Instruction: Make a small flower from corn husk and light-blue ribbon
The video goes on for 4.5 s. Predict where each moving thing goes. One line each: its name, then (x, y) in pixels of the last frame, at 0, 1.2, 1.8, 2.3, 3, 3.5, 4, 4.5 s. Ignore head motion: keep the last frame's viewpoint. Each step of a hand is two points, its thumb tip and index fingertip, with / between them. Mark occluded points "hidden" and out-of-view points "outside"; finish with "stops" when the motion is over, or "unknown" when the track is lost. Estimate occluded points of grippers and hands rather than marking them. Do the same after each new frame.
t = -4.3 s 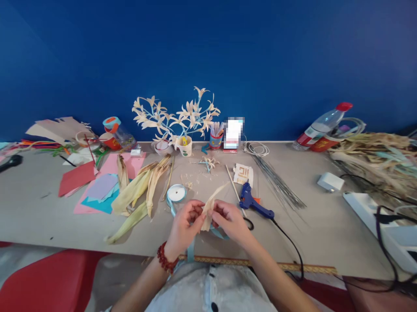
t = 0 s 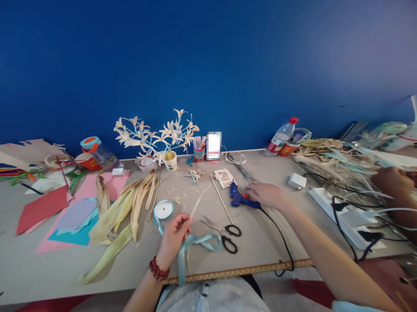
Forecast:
narrow corn husk strip: (196, 206) (199, 200) (210, 206) (213, 206) (213, 209) (204, 223) (204, 220) (207, 216)
wooden stick: (222, 199) (216, 198) (201, 218) (198, 212) (195, 216) (201, 216) (194, 219) (196, 219)
left hand: (192, 218)/(192, 222) (196, 215)/(195, 222) (203, 222)/(201, 228) (200, 221)/(199, 225) (199, 225)/(198, 231) (198, 226)/(198, 232) (198, 232)/(198, 238) (200, 230)/(200, 236)
right hand: (250, 191)/(251, 193) (232, 209)/(227, 205) (206, 221)/(209, 230) (206, 217)/(206, 227) (201, 224)/(207, 243) (207, 221)/(216, 242) (203, 226)/(213, 245) (202, 231)/(209, 248)

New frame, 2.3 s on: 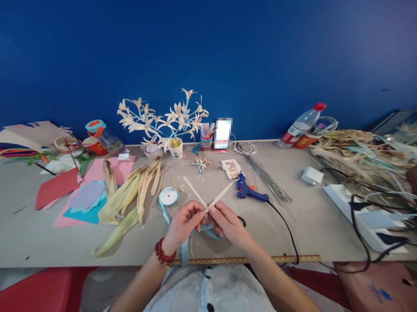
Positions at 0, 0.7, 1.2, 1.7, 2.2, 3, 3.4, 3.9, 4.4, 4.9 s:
narrow corn husk strip: (219, 197) (219, 200) (209, 214) (209, 210) (213, 206) (215, 210) (208, 221) (212, 208) (207, 221) (190, 207)
wooden stick: (206, 206) (203, 211) (210, 215) (203, 217) (205, 216) (204, 216) (212, 213) (202, 216) (215, 215) (247, 196)
left hand: (205, 211)/(203, 215) (204, 215)/(203, 220) (203, 216)/(202, 222) (203, 221)/(202, 227) (204, 220)/(204, 226) (202, 219)/(201, 224) (200, 221)/(200, 226) (200, 219)/(200, 223) (196, 221)/(197, 226) (183, 215)/(182, 218)
right hand: (211, 208)/(211, 217) (206, 214)/(211, 233) (212, 212)/(220, 233) (208, 217)/(218, 236) (207, 222)/(213, 238) (206, 223)/(210, 239) (216, 216)/(226, 236) (203, 221)/(202, 234) (219, 216)/(229, 238) (251, 203)/(248, 225)

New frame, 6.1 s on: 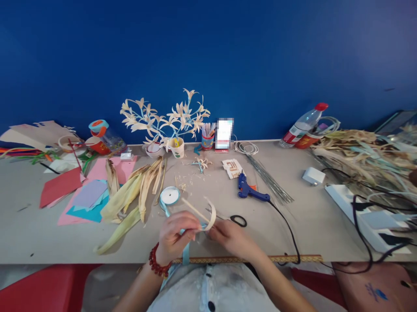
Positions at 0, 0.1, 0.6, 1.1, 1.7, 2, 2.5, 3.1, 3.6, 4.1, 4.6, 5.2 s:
narrow corn husk strip: (212, 215) (214, 215) (218, 215) (209, 223) (211, 213) (209, 212) (206, 224) (192, 206) (207, 208) (194, 199) (195, 191) (196, 193)
wooden stick: (206, 220) (207, 223) (205, 217) (205, 221) (205, 215) (203, 215) (213, 218) (235, 205) (246, 217) stops
black-handled scissors: (233, 221) (233, 221) (233, 221) (233, 221) (233, 221) (233, 221) (233, 221) (233, 221) (233, 221) (233, 221) (232, 221) (215, 223)
left hand: (195, 229)/(200, 230) (195, 230)/(200, 230) (203, 220)/(203, 224) (203, 226)/(203, 232) (200, 218)/(200, 222) (199, 219)/(200, 222) (198, 223)/(198, 226) (184, 214)/(183, 216) (197, 219)/(198, 220) (198, 209)/(197, 209) (195, 191)/(193, 196) (194, 191)/(192, 192)
right hand: (207, 227)/(211, 236) (208, 229)/(212, 239) (205, 223)/(209, 237) (210, 222)/(219, 242) (212, 221)/(213, 237) (204, 220)/(202, 232) (216, 221)/(227, 241) (238, 210)/(241, 216) (208, 219)/(208, 220) (216, 220)/(218, 219) (240, 225)/(240, 223) (217, 234)/(218, 228)

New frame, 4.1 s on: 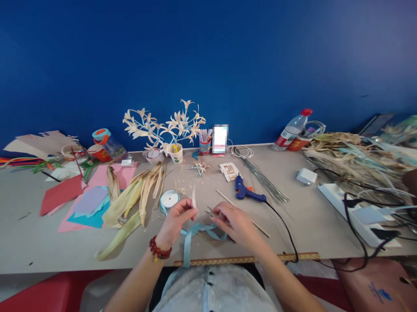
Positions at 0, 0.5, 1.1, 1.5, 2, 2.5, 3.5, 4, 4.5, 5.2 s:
narrow corn husk strip: (194, 199) (194, 192) (195, 193) (196, 194) (195, 193) (200, 200) (202, 200) (202, 199) (201, 199) (208, 209)
black-handled scissors: (225, 224) (228, 217) (209, 208) (207, 206) (208, 206) (220, 187) (205, 207) (206, 209) (205, 209) (214, 195)
left hand: (197, 209)/(196, 209) (194, 191)/(192, 196) (193, 191)/(191, 192) (195, 192)/(192, 193) (194, 192)/(191, 193) (198, 200)/(198, 202) (200, 200)/(200, 203) (200, 201)/(200, 203) (200, 200)/(199, 203) (211, 208)/(211, 211)
right hand: (214, 219)/(216, 219) (238, 225)/(238, 223) (215, 230)/(216, 226) (215, 229)/(216, 228) (213, 223)/(219, 229) (210, 208)/(219, 203) (208, 228)/(212, 229) (203, 228)/(212, 228) (204, 228)/(213, 229) (209, 214)/(218, 204)

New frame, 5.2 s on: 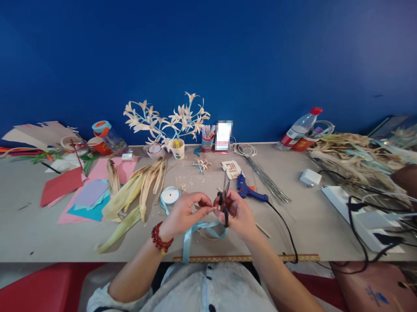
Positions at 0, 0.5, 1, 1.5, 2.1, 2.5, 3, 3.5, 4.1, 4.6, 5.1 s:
narrow corn husk strip: (210, 208) (212, 209) (205, 198) (200, 193) stops
black-handled scissors: (223, 199) (223, 202) (226, 199) (218, 209) (210, 218) (210, 218) (210, 218) (210, 220) stops
left hand: (213, 207)/(213, 210) (211, 206)/(213, 202) (208, 208)/(208, 211) (202, 201)/(204, 203) (200, 201)/(201, 203) (201, 200)/(201, 202) (201, 200)/(201, 203) (200, 202)/(201, 203) (202, 203)/(204, 205) (203, 203)/(206, 205) (200, 200)/(202, 202)
right hand: (211, 213)/(220, 203) (213, 214)/(220, 205) (211, 207)/(220, 203) (210, 218)/(217, 218) (206, 231)/(213, 228) (207, 231)/(213, 228) (209, 232)/(215, 230) (209, 234)/(215, 232) stops

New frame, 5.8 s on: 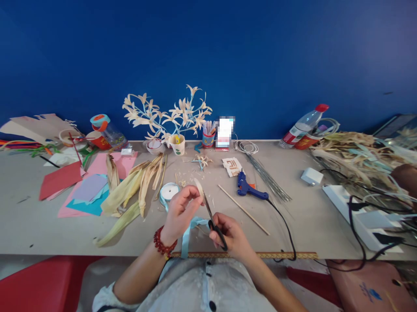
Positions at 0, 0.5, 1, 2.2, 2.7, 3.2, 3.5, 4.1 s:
narrow corn husk strip: (200, 190) (200, 188) (201, 189) (199, 188) (202, 189) (203, 189) (204, 190) (209, 209)
black-handled scissors: (212, 219) (212, 219) (213, 220) (212, 220) (213, 221) (215, 222) (216, 220) (221, 195)
left hand: (201, 196)/(202, 201) (203, 199)/(202, 203) (202, 200)/(202, 205) (201, 202)/(201, 207) (202, 205)/(201, 210) (203, 205)/(202, 211) (205, 203)/(204, 209) (208, 209)/(206, 210)
right hand: (210, 233)/(218, 231) (210, 234)/(218, 231) (210, 235)/(218, 230) (210, 233)/(219, 231) (210, 234)/(219, 232) (212, 234)/(222, 232) (211, 229)/(222, 230) (209, 209)/(216, 201)

